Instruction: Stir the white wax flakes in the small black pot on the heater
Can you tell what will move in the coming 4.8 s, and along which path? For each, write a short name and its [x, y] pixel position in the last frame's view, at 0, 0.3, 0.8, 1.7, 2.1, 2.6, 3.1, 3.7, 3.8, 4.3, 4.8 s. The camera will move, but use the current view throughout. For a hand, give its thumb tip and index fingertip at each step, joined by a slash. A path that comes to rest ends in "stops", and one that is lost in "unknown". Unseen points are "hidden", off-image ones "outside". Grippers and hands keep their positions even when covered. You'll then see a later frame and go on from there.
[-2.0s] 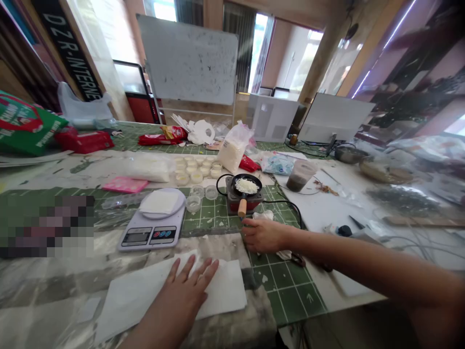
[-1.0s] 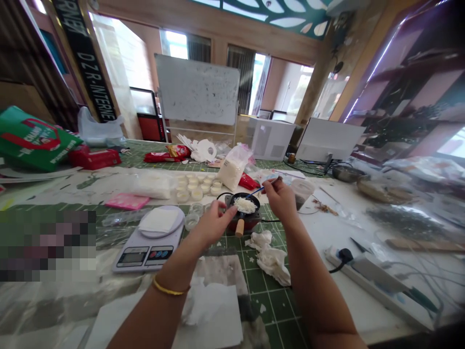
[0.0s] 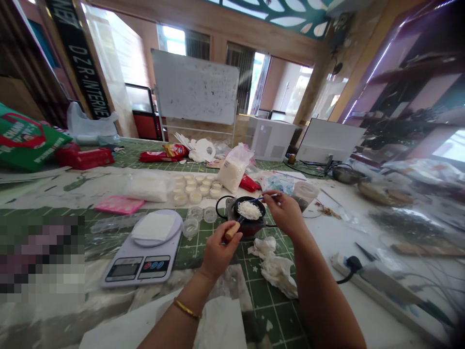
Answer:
thin blue stirring stick: [266, 197] [263, 199] [261, 200] [256, 204] [259, 201] [252, 202] [255, 202] [254, 212] [247, 211] [255, 208] [248, 210]
left hand: [238, 234]/[233, 222] [221, 217]/[218, 214] [225, 214]/[214, 222] [220, 217]/[210, 224] [221, 218]/[210, 224] [220, 220]/[211, 223] [221, 218]/[211, 223] [220, 218]/[212, 224] [221, 217]/[212, 224] [220, 221]/[211, 224] [221, 215]/[208, 225]
right hand: [265, 197]/[262, 196] [267, 197]/[263, 199] [261, 200]/[256, 202] [262, 200]/[258, 201] [264, 200]/[259, 200] [256, 203]/[252, 203] [260, 201]/[256, 202] [261, 208]/[256, 211] [256, 209]/[252, 211] [258, 207]/[254, 210] [255, 210]/[251, 212]

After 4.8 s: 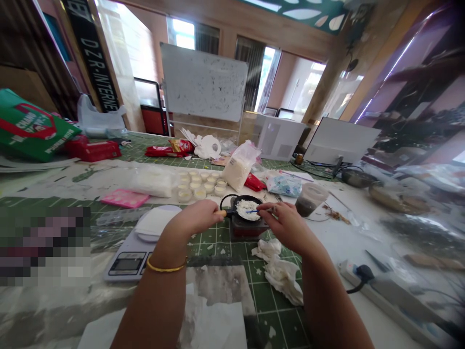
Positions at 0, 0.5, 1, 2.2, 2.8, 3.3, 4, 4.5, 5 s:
thin blue stirring stick: [256, 210] [259, 206] [261, 212] [265, 210] [263, 206] [257, 201] [268, 205] [266, 212] [262, 209]
left hand: [227, 214]/[213, 224] [228, 214]/[213, 225] [227, 215]/[213, 224] [224, 219]/[214, 224] stops
right hand: [263, 211]/[258, 213] [265, 207]/[261, 210] [266, 209]/[261, 213] [272, 206]/[266, 208] [269, 204]/[263, 206] [262, 203]/[257, 200] [274, 202]/[269, 203] [271, 206]/[268, 213] [269, 205]/[265, 207]

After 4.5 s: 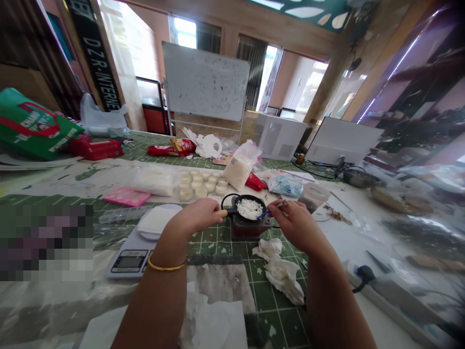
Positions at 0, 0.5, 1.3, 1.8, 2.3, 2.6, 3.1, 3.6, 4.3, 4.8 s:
thin blue stirring stick: [267, 211] [263, 208] [267, 211] [256, 212] [263, 207] [260, 205] [264, 204] [260, 200] [270, 201] [261, 209]
right hand: [272, 205]/[269, 212] [270, 205]/[266, 206] [274, 205]/[269, 208] [266, 207]/[260, 210] [269, 203]/[264, 205] [268, 202]/[263, 204] [269, 200]/[263, 203] [266, 199]/[261, 198] [277, 198]/[273, 199] [270, 206]/[265, 209]

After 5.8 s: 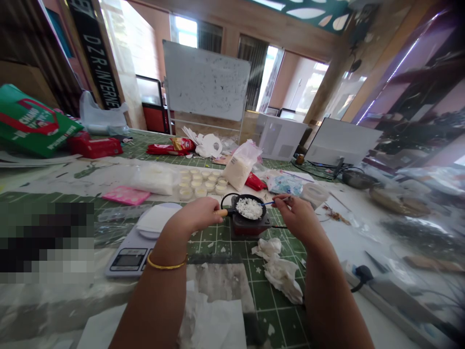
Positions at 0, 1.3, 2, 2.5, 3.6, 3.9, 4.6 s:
thin blue stirring stick: [270, 203] [265, 207] [258, 206] [261, 204] [258, 207] [269, 198] [260, 209]
right hand: [278, 200]/[273, 202] [272, 204]/[267, 206] [265, 203]/[261, 205] [266, 199]/[262, 201] [268, 201]/[262, 205] [276, 195]/[272, 196] [268, 205]/[263, 209]

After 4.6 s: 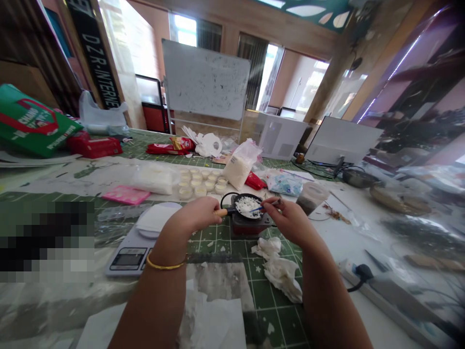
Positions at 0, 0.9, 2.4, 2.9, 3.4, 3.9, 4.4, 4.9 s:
thin blue stirring stick: [259, 208] [261, 204] [267, 203] [267, 205] [263, 200] [256, 202] [253, 206] [250, 208]
right hand: [267, 204]/[262, 208] [268, 202]/[263, 203] [275, 201]/[269, 203] [276, 200]/[271, 202] [271, 198]/[266, 198] [262, 201]/[257, 200] [261, 205]/[255, 205] [261, 205]/[255, 205]

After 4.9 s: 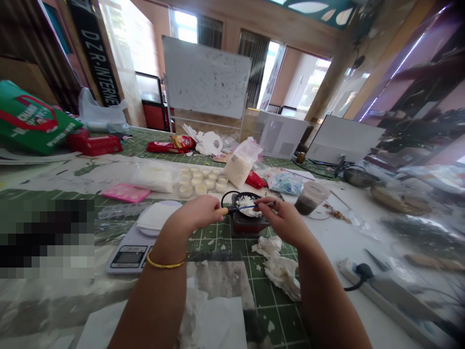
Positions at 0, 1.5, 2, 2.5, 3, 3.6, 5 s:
thin blue stirring stick: [251, 207] [255, 199] [259, 207] [265, 201] [268, 198] [262, 201] [258, 208]
left hand: [224, 218]/[218, 218] [222, 218]/[218, 217] [222, 217]/[217, 217] [223, 219]/[218, 217] [229, 196]/[215, 215] [222, 217]/[218, 217] [225, 215]/[218, 218]
right hand: [262, 204]/[256, 203] [260, 201]/[255, 198] [270, 202]/[264, 204] [271, 200]/[266, 201] [274, 196]/[269, 195] [271, 200]/[265, 202] [267, 204]/[262, 207]

